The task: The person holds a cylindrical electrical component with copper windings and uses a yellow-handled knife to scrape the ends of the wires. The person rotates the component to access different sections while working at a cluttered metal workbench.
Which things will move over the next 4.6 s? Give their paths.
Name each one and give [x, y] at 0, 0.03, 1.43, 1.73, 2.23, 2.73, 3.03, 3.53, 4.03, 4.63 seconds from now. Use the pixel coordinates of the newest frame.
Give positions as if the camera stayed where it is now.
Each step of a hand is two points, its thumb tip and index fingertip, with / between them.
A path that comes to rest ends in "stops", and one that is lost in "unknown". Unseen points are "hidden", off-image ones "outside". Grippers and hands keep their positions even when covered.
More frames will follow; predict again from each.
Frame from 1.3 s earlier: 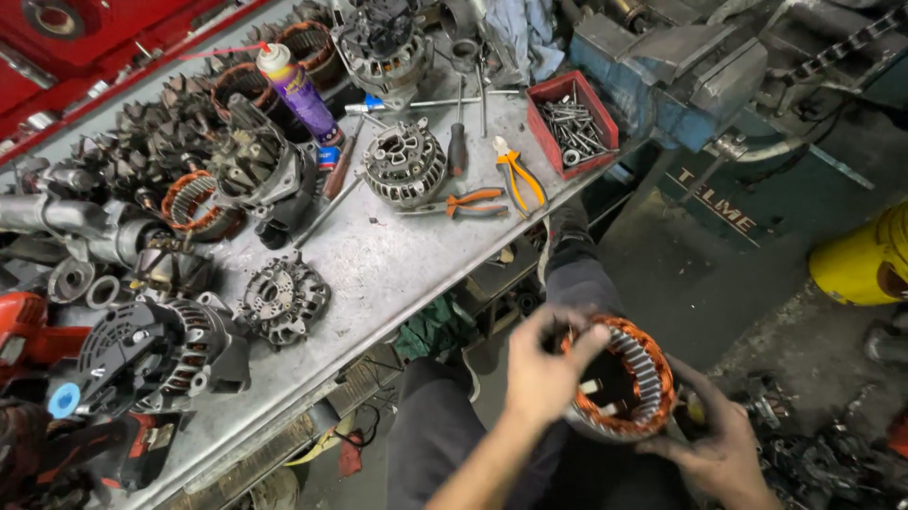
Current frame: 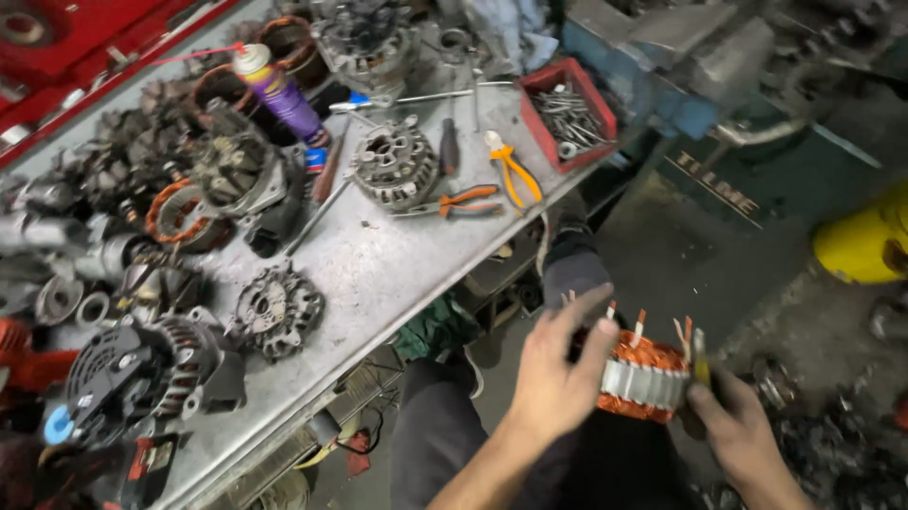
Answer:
copper-wound stator ring: [634, 377] [638, 376] [672, 401] [674, 404] [669, 402] [663, 400] [662, 406] [662, 405] [663, 409] [617, 382]
yellow-handled knife: [699, 368] [698, 367] [729, 376] [721, 376] [722, 376] [724, 367] [759, 333] [734, 373] [755, 345] [733, 381]
left hand: [609, 328]/[609, 309] [613, 326]/[614, 303] [670, 364]/[665, 362] [674, 372]/[668, 364] [674, 374]/[669, 363] [673, 375]/[666, 370] [674, 381]/[668, 374] [681, 384]/[673, 377] [683, 383]/[674, 377] [704, 399]/[679, 369]
right hand: [695, 383]/[684, 372] [695, 381]/[683, 372] [719, 385]/[745, 379] [711, 381]/[757, 379] [722, 374]/[776, 385] [706, 378]/[751, 372] [745, 342]/[801, 364] [714, 383]/[765, 381] [739, 363]/[791, 371] [728, 394]/[769, 391]

